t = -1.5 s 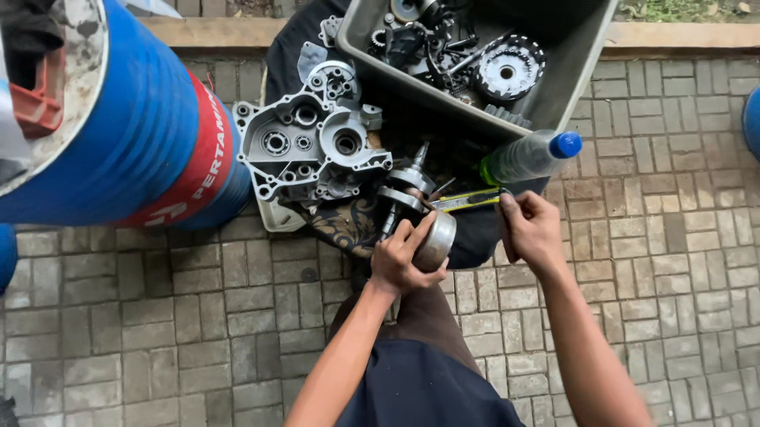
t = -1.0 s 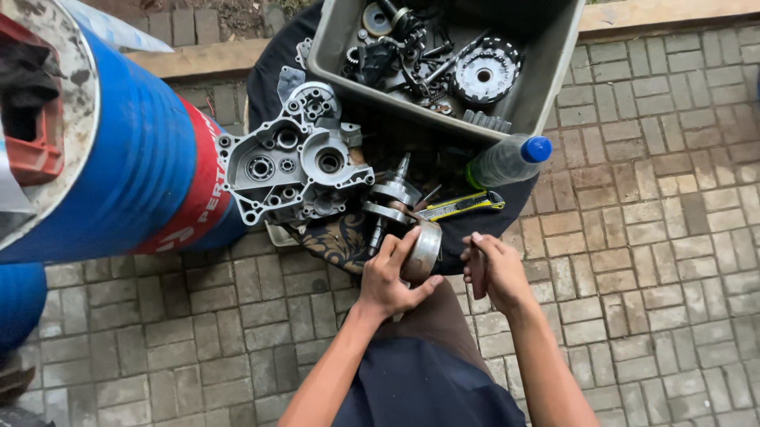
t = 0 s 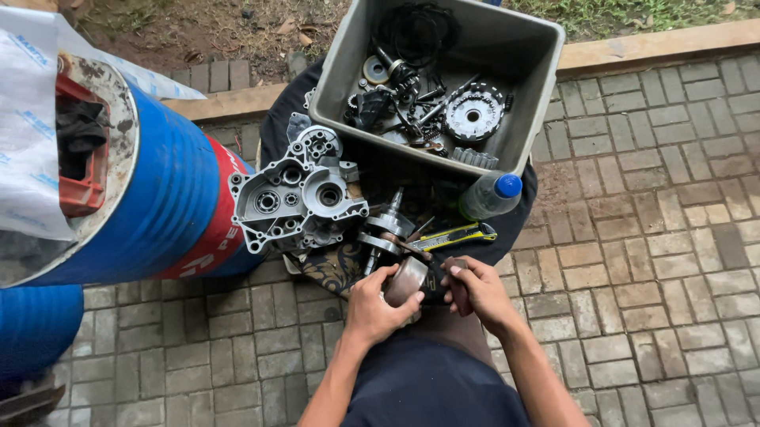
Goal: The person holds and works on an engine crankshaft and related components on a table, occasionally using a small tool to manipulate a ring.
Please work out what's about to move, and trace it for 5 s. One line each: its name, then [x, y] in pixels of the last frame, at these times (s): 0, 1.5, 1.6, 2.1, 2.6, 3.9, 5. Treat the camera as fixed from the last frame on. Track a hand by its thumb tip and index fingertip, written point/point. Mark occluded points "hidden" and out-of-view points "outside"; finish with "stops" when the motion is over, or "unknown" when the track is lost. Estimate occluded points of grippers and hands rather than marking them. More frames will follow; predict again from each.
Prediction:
piece of brown sandpaper: [458, 288] [413, 262] [418, 251] [416, 256] [417, 253] stops
right hand: [453, 266]/[443, 267] [412, 270]/[421, 266] [416, 259]/[425, 259] [412, 263]/[422, 262] [411, 262]/[421, 263] [404, 263]/[417, 264] [412, 258]/[426, 263]

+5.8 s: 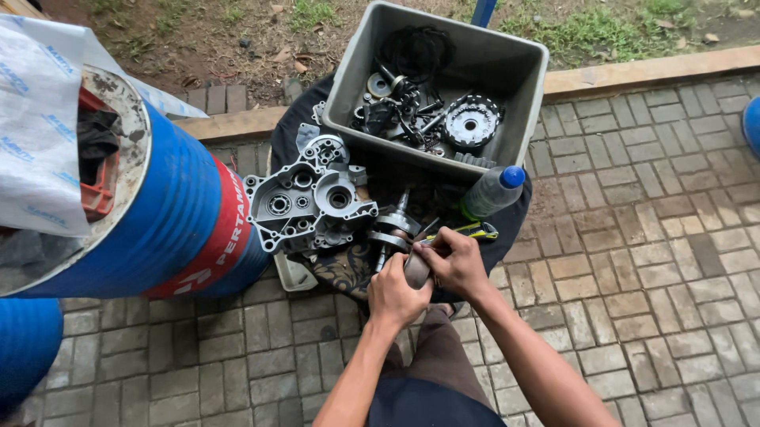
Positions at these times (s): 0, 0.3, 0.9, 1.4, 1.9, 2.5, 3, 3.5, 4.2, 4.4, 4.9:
right hand: [419, 248]/[433, 253] [422, 244]/[438, 250] [417, 259]/[433, 264] [417, 258]/[434, 266] [423, 250]/[441, 259] [417, 261]/[431, 269] [413, 258]/[431, 264] [411, 244]/[428, 251] [415, 244]/[441, 251] [417, 249]/[444, 257] [424, 258]/[445, 268]

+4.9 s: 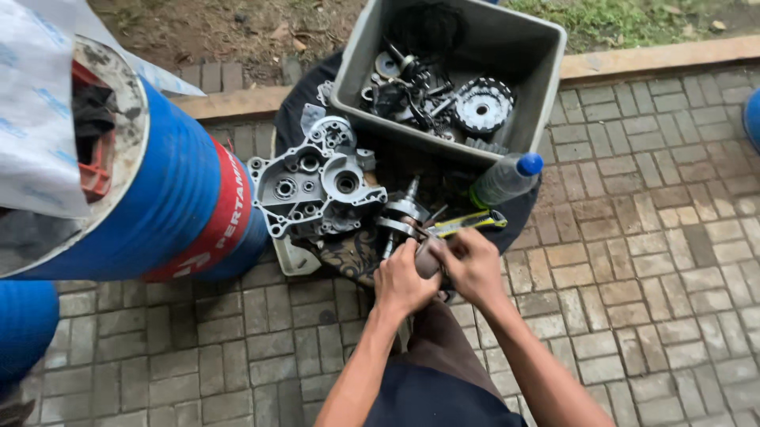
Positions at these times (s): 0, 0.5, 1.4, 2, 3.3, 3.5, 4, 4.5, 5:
piece of brown sandpaper: [442, 242] [435, 229] [439, 242] [440, 241] [442, 231] [438, 234] [432, 237] [432, 235] [430, 231]
right hand: [433, 246]/[454, 257] [422, 231]/[445, 243] [433, 249]/[453, 260] [436, 250]/[454, 259] [435, 233]/[456, 244] [432, 240]/[451, 252] [426, 244]/[443, 252] [424, 243]/[442, 252] [423, 237]/[439, 245]

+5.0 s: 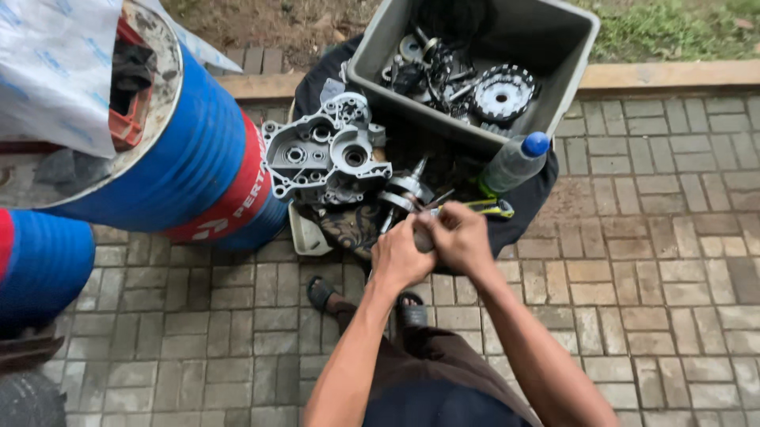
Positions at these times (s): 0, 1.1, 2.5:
piece of brown sandpaper: [431, 213] [441, 204] [447, 204]
right hand: [423, 218]/[439, 228] [434, 205]/[451, 217] [441, 206]/[458, 218]

